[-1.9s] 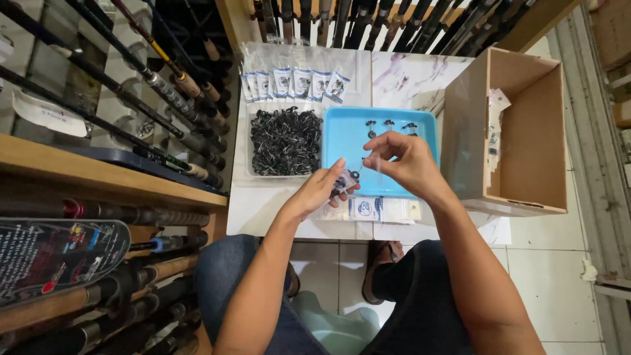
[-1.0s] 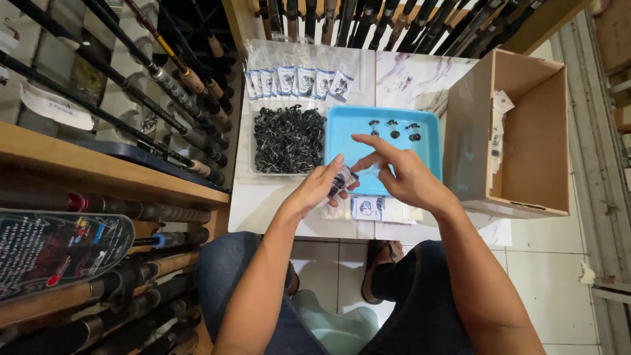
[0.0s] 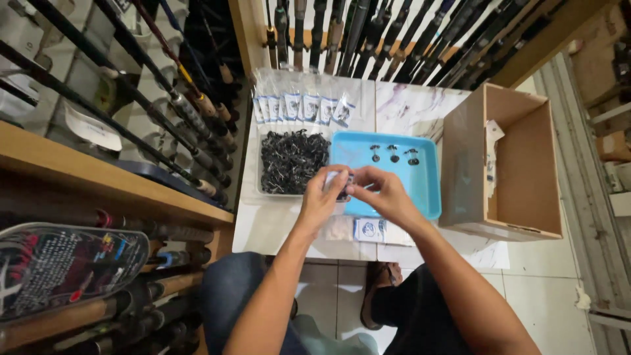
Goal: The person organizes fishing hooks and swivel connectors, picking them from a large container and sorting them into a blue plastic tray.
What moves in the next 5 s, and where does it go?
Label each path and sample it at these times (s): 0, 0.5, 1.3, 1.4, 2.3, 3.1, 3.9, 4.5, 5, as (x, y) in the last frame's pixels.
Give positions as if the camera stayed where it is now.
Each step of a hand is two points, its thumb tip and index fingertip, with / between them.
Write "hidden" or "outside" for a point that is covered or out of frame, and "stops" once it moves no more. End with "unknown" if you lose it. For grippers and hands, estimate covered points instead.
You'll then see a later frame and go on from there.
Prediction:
small clear packet with blue-white label: (342, 184) (356, 111) (341, 114) stops
small clear packet with blue-white label: hidden hidden hidden hidden (374, 233) (348, 196) (358, 215) stops
left hand: (345, 172)/(348, 169) (317, 166)/(319, 152) (320, 170)/(324, 158) (321, 168)/(325, 158) (327, 174)/(332, 164) (346, 183)/(357, 173) (377, 224)/(372, 193) (364, 194)/(381, 219) (367, 198)/(373, 220)
right hand: (344, 191)/(349, 180) (369, 104)/(372, 103) (363, 142)/(365, 139) (375, 181)/(378, 182) (383, 246)/(382, 244) (358, 202)/(359, 181) (380, 201)/(376, 190) (392, 195)/(389, 189) (395, 196)/(393, 190)

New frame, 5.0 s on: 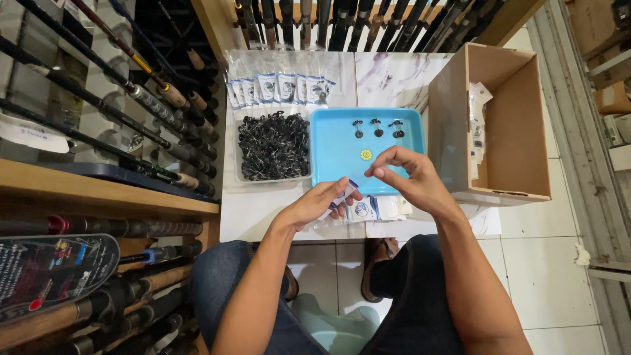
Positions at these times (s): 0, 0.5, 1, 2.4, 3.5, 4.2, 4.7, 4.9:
small clear packet with blue-white label: (342, 194) (344, 193) (320, 174) (334, 185) (331, 186) (322, 178) (323, 177) (328, 181)
small black ring swivel connector: hidden hidden (360, 131) (367, 153) (328, 193) (318, 189) (317, 188) (321, 191)
small black ring swivel connector: hidden hidden hidden (355, 164) hidden (357, 158) (365, 160) (369, 143)
left hand: (347, 176)/(358, 198) (349, 178)/(358, 196) (321, 157)/(334, 171) (333, 166)/(351, 189) (329, 162)/(348, 189) (316, 153)/(337, 177) (316, 152)/(337, 177) (325, 159)/(343, 183)
right hand: (373, 171)/(370, 165) (372, 175)/(369, 177) (366, 132)/(366, 126) (380, 146)/(377, 133) (366, 144)/(340, 143) (352, 170)/(359, 156) (362, 155)/(358, 149) (377, 140)/(371, 131)

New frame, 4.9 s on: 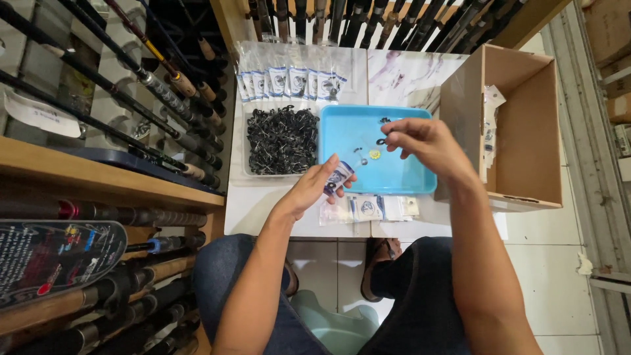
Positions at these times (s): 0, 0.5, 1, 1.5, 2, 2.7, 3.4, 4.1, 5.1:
small clear packet with blue-white label: (337, 177) (342, 185) (342, 188) (339, 194) (336, 190) stops
small black ring swivel connector: (381, 141) (366, 161) (372, 170) (364, 173) (358, 173) (355, 178) (355, 174) stops
left hand: (336, 155)/(352, 181) (346, 163)/(358, 189) (348, 166)/(359, 193) (347, 165)/(360, 196) (344, 161)/(358, 191) (344, 162)/(357, 193) (344, 162)/(356, 189) (346, 166)/(351, 182) (341, 165)/(349, 177)
right hand: (390, 138)/(383, 129) (377, 168)/(366, 160) (381, 160)/(374, 154) (362, 175)/(356, 150) (360, 175)/(350, 145) (363, 177)/(349, 147) (361, 174)/(349, 139) (367, 170)/(350, 133) (367, 183)/(345, 136)

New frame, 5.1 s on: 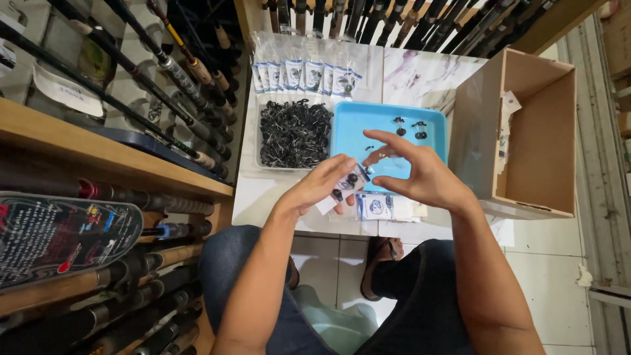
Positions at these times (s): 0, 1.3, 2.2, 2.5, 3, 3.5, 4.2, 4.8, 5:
small clear packet with blue-white label: (346, 185) (353, 160) (351, 156) (350, 156) (350, 156) (351, 160) (354, 163) (356, 168) (356, 168)
small black ring swivel connector: (366, 171) (369, 161) (369, 157) (366, 159) (357, 159) (359, 163) (356, 163) (365, 174) (362, 177)
left hand: (356, 162)/(363, 174) (359, 176)/(350, 161) (355, 172)/(350, 141) (352, 167)/(347, 141) (351, 167)/(351, 140) (355, 173)/(356, 140) (348, 177)/(358, 144) (350, 179)/(364, 150) (349, 177)/(365, 152)
right hand: (382, 181)/(364, 132) (380, 167)/(375, 121) (388, 153)/(381, 126) (405, 133)/(398, 108) (386, 164)/(367, 156) (377, 167)/(372, 164) (374, 166)/(364, 155) (379, 171)/(371, 170) (377, 174)/(368, 175)

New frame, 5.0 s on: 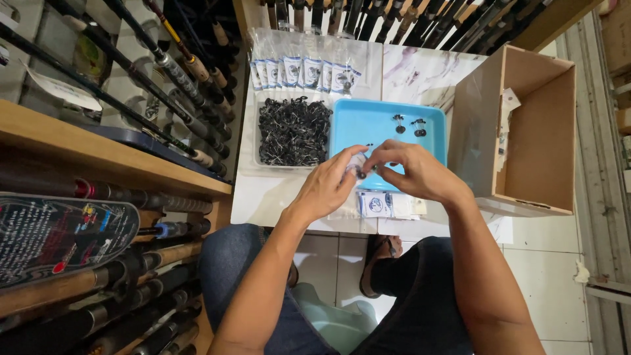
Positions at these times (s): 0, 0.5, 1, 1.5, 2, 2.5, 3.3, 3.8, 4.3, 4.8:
small clear packet with blue-white label: (356, 166) (349, 190) (350, 178) (349, 180) (351, 178) (349, 171) (341, 171) (349, 176) (347, 179) (347, 183)
small black ring swivel connector: (370, 146) (370, 146) (370, 146) (370, 146) (370, 146) (370, 146) (381, 147) (433, 143) (400, 162) (395, 164)
left hand: (349, 174)/(365, 150) (353, 160)/(375, 179) (352, 154)/(369, 181) (354, 157)/(368, 181) (354, 156)/(369, 178) (348, 154)/(369, 167) (336, 152)/(362, 142) (352, 159)/(370, 151) stops
right hand: (377, 172)/(368, 172) (369, 184)/(366, 181) (375, 170)/(374, 156) (367, 186)/(365, 177) (375, 163)/(373, 151) (373, 155)/(368, 143) (364, 150)/(368, 147) (402, 134)/(412, 118) (384, 155)/(383, 131) (395, 156)/(394, 119)

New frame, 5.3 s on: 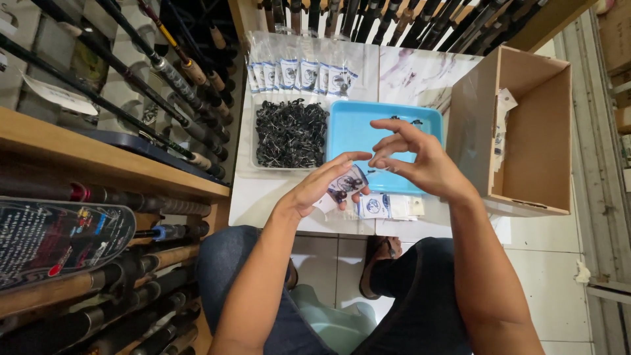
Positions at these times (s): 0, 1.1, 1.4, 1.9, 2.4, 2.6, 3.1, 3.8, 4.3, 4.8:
small clear packet with blue-white label: (344, 185) (343, 183) (343, 180) (341, 178) (340, 177) (340, 176) (333, 160) (330, 125) (355, 72) (353, 78)
small black ring swivel connector: (371, 172) (363, 168) (354, 171) hidden hidden hidden hidden hidden hidden hidden
left hand: (349, 163)/(368, 156) (349, 161)/(365, 154) (348, 161)/(364, 153) (344, 156)/(361, 149) (344, 157)/(359, 150) (344, 158)/(361, 150) (347, 152)/(352, 150) (294, 132)/(285, 114) (311, 137)/(314, 123) (317, 140)/(321, 127)
right hand: (378, 167)/(370, 123) (371, 170)/(363, 132) (368, 173)/(359, 128) (399, 171)/(362, 127) (388, 175)/(350, 135) (385, 173)/(350, 130) (382, 137)/(391, 105) (329, 116)/(331, 121) (357, 68)/(362, 61) (385, 106)/(383, 100)

